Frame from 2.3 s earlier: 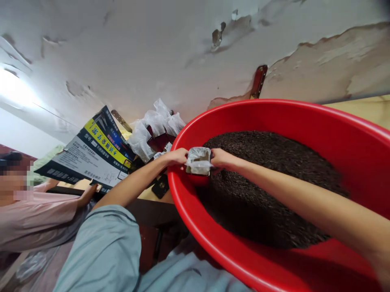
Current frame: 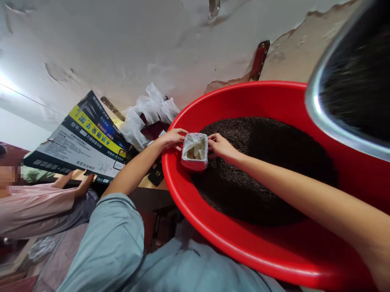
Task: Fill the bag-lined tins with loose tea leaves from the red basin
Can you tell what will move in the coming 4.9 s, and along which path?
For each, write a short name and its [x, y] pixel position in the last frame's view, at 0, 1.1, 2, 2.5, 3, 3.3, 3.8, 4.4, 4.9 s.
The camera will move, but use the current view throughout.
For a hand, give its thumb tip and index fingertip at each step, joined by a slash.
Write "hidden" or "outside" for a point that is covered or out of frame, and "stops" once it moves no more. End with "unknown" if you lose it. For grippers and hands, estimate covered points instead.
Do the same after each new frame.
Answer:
red square tin with plastic bag liner: [195, 152] [199, 152] hidden hidden [192, 154] [192, 154] [188, 155] [206, 155] [207, 156]
left hand: [185, 140]/[189, 136] [192, 153]/[193, 150] unknown

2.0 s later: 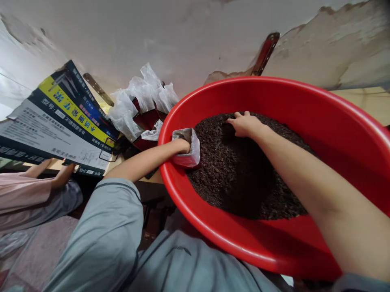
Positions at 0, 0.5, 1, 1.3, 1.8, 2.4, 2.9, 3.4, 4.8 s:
red square tin with plastic bag liner: hidden hidden [190, 147] [190, 147] [185, 149] [203, 150] stops
right hand: [226, 136]/[225, 124] [227, 145]/[220, 138] [238, 140]/[239, 134] [238, 141]/[244, 128] [240, 143]/[248, 129] [248, 140]/[248, 130] [229, 120]/[237, 114] [219, 118]/[208, 131] [237, 143]/[230, 133]

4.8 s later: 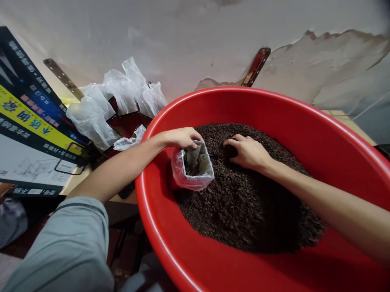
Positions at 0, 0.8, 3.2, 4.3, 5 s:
left hand: [197, 149]/[203, 148] [193, 139]/[199, 134] [183, 160]/[190, 168] [173, 168]/[176, 169] [172, 188]/[178, 184]
right hand: [232, 158]/[224, 145] [207, 134]/[219, 122] [228, 176]/[229, 162] [194, 167]/[191, 166] [195, 186]/[191, 178]

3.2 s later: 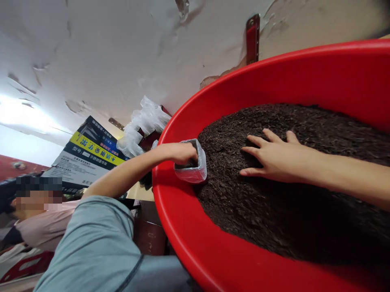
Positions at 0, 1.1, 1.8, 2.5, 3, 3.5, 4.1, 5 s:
left hand: [186, 161]/[196, 167] [184, 169]/[187, 170] [186, 186]/[193, 183] [184, 155]/[186, 154] unknown
right hand: [238, 168]/[241, 153] [204, 165]/[201, 164] [208, 183]/[205, 176] [199, 154]/[195, 153] [204, 154]/[204, 156] [210, 151]/[206, 144] [275, 185]/[256, 144] [296, 187]/[280, 141]

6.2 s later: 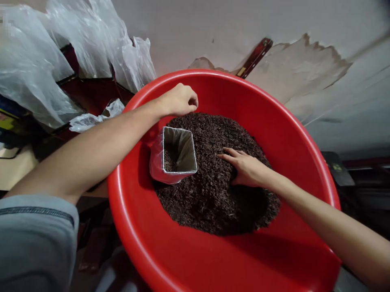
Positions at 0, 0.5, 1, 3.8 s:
left hand: [193, 110]/[197, 110] [194, 117]/[198, 116] [189, 119]/[194, 119] unknown
right hand: [232, 181]/[215, 158] [229, 179]/[217, 160] [229, 177]/[216, 159] [200, 154]/[186, 140]

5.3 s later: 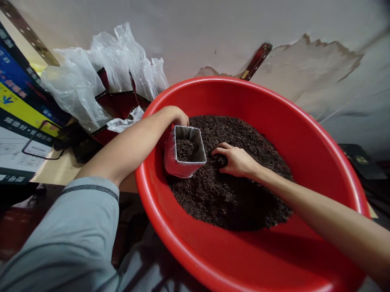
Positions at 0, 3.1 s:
right hand: [221, 168]/[211, 156] [224, 156]/[212, 139]

